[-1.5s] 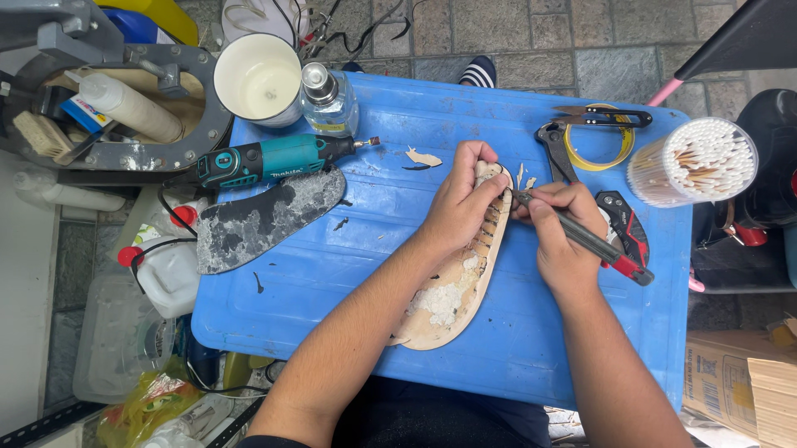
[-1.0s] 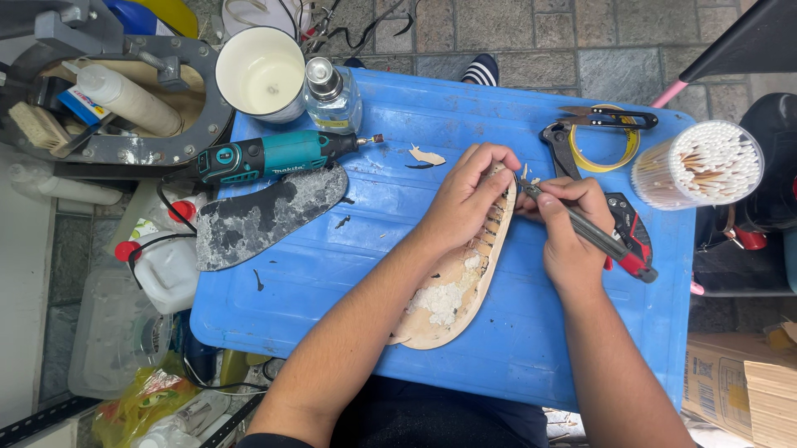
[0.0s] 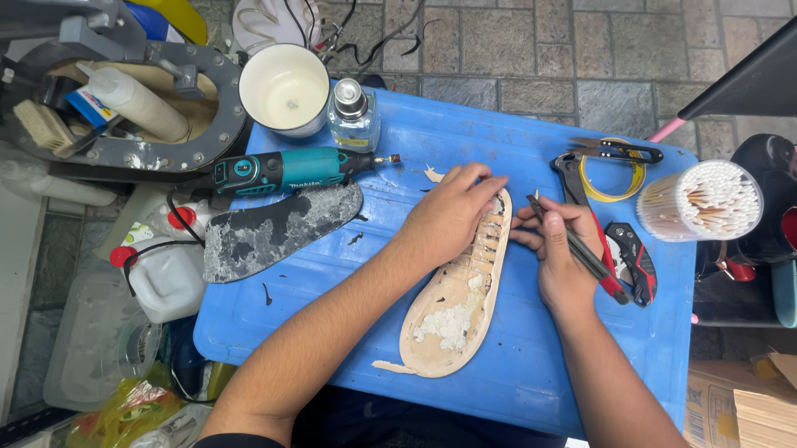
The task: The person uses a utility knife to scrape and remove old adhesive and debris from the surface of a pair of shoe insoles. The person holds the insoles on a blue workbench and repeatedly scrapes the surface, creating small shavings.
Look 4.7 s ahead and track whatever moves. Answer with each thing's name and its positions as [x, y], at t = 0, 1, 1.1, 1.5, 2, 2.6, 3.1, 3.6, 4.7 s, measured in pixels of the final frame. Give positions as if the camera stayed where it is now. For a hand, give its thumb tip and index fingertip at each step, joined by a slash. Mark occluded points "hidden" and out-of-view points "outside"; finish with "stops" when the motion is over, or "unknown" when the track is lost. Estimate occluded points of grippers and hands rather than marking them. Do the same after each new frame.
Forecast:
beige shoe insole: [466, 280] [477, 295] [474, 300] [476, 290] stops
grey and red utility knife: [577, 246] [600, 237] [611, 245] [613, 261] [634, 261] [606, 260] [627, 278] [599, 270] [597, 271]
left hand: [494, 203]/[502, 178] [536, 205]/[505, 223] [550, 199]/[515, 222] [532, 216]/[534, 237] [525, 221]/[530, 235] [527, 227]/[527, 242] stops
right hand: [552, 214]/[543, 204] [549, 218]/[561, 201] [556, 220]/[576, 203] [543, 239]/[570, 219] [579, 233]/[583, 216] [548, 239]/[553, 221] [566, 252]/[572, 252] [544, 243]/[553, 234] [544, 241]/[552, 235]

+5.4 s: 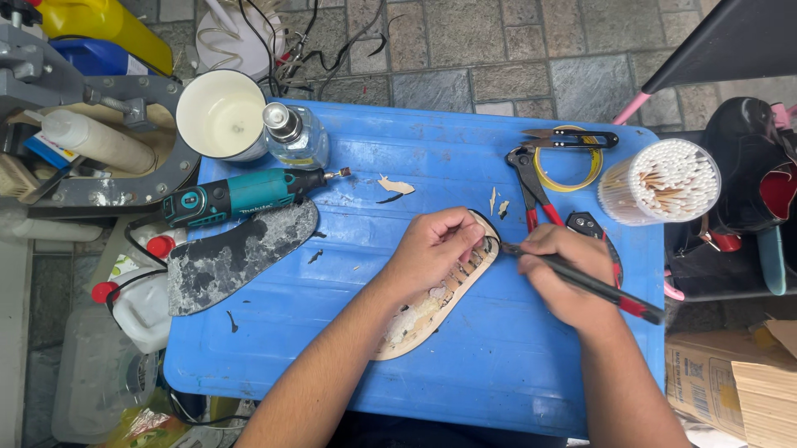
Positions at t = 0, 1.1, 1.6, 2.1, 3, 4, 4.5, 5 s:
beige shoe insole: [441, 291] [424, 283] [428, 282] [429, 281] [436, 278] [442, 278] [438, 282] [436, 282]
grey and red utility knife: [583, 281] [558, 261] [556, 263] [553, 258] [532, 235] stops
left hand: [483, 230]/[478, 246] [470, 207]/[456, 200] [476, 210]/[460, 182] [480, 207]/[476, 183] [451, 184]/[447, 176] [454, 188]/[455, 180] stops
right hand: [527, 261]/[534, 255] [512, 230]/[507, 212] [509, 237]/[507, 222] [508, 234]/[507, 220] [483, 208]/[490, 204] [495, 206]/[501, 200] [488, 203]/[494, 198] [485, 207]/[491, 200]

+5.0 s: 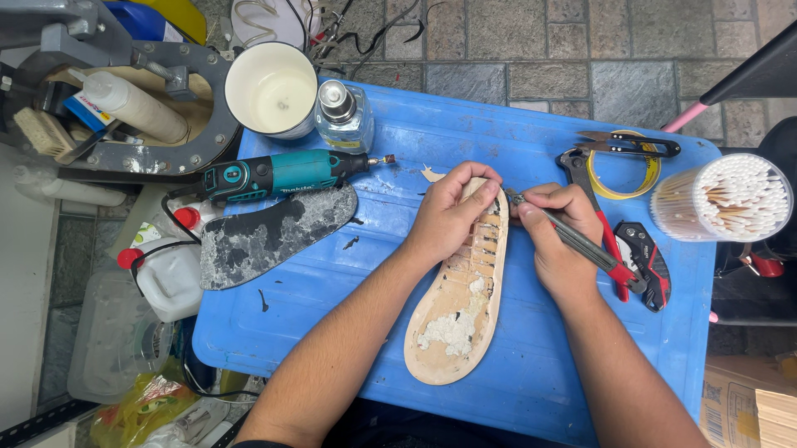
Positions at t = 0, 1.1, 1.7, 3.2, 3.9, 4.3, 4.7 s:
grey and red utility knife: [579, 241] [585, 242] [578, 254] [572, 279] [586, 249] [578, 245] [579, 255]
left hand: [498, 186]/[499, 183] [500, 192]/[509, 175] [496, 188]/[501, 176] [507, 191]/[499, 179] [508, 208]/[505, 190] [504, 207]/[503, 189] [501, 199]/[498, 183]
right hand: [526, 209]/[533, 203] [528, 212]/[538, 211] [525, 219]/[532, 218] [518, 239]/[528, 238] [534, 220]/[541, 213] [522, 214]/[530, 211] [522, 226]/[529, 225]

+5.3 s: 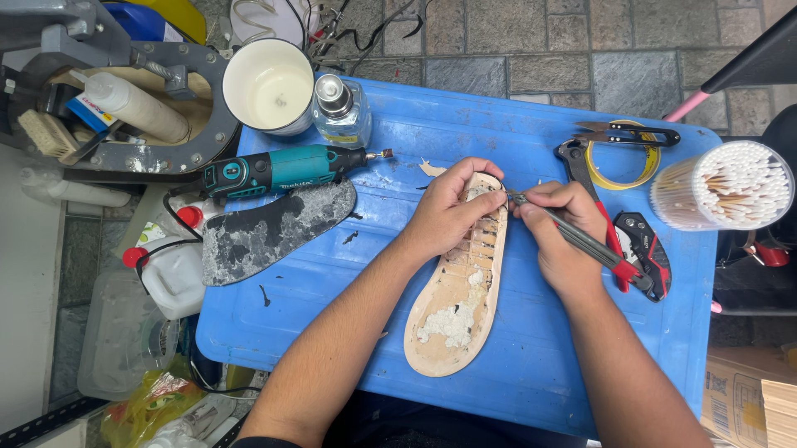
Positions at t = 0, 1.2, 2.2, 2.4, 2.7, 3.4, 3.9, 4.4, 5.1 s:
grey and red utility knife: [583, 241] [595, 246] [585, 248] [588, 250] [592, 246] [583, 256] [575, 257] [592, 255] [590, 255]
left hand: [502, 196]/[503, 180] [502, 195]/[503, 179] [505, 194]/[503, 179] [505, 196]/[505, 181] [508, 198]/[508, 183] [504, 194]/[502, 179] [498, 184]/[498, 170] [513, 204]/[513, 189] [516, 213]/[516, 196]
right hand: [527, 208]/[536, 203] [543, 215]/[553, 210] [525, 229]/[532, 228] [533, 229]/[540, 223] [539, 214]/[550, 210] [525, 228]/[530, 225] [517, 243]/[526, 243] [538, 221]/[550, 216] [531, 225]/[542, 224]

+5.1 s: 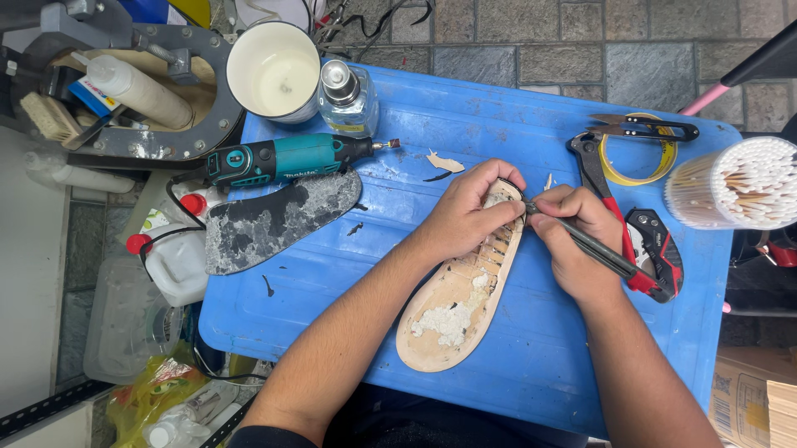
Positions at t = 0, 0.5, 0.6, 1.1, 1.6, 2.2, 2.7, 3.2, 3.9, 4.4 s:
beige shoe insole: [468, 276] [466, 275] [466, 274] [479, 247] [464, 281] [452, 266] [456, 268] stops
left hand: [521, 206]/[521, 188] [522, 205]/[520, 189] [523, 205]/[521, 187] [499, 280]/[483, 234] [539, 184]/[489, 185] [510, 188]/[500, 170] [514, 187]/[491, 173] [506, 183]/[487, 173] stops
right hand: [537, 218]/[548, 217] [538, 223]/[548, 222] [538, 223]/[548, 221] [561, 207]/[568, 199] [532, 222]/[539, 211] [540, 211]/[544, 202] [536, 210]/[539, 202] [535, 226]/[537, 224] [535, 212]/[538, 209] [536, 230]/[539, 230]

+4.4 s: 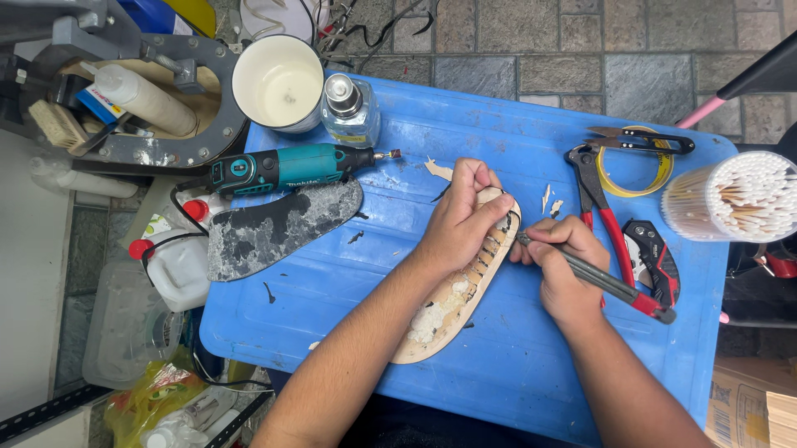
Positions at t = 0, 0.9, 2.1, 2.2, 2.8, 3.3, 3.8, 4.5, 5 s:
beige shoe insole: [461, 280] [460, 277] [463, 278] [462, 277] [462, 276] [463, 277] [461, 277] [439, 287] [436, 290]
grey and red utility knife: [598, 277] [593, 270] [591, 267] [589, 263] [593, 275] [588, 257] [597, 278] [597, 250] [600, 262]
left hand: [506, 195]/[487, 184] [504, 194]/[489, 181] [515, 205]/[498, 179] [515, 205]/[498, 181] [507, 200]/[490, 181] [511, 203]/[492, 184] [508, 197]/[491, 175] [541, 223]/[498, 247] [508, 228]/[511, 248]
right hand: [536, 242]/[540, 242] [533, 233]/[539, 231] [541, 227]/[547, 221] [535, 225]/[540, 217] [529, 247]/[530, 245] [532, 218]/[536, 215] [532, 247]/[534, 251] [539, 222]/[544, 212] [525, 234]/[539, 225]

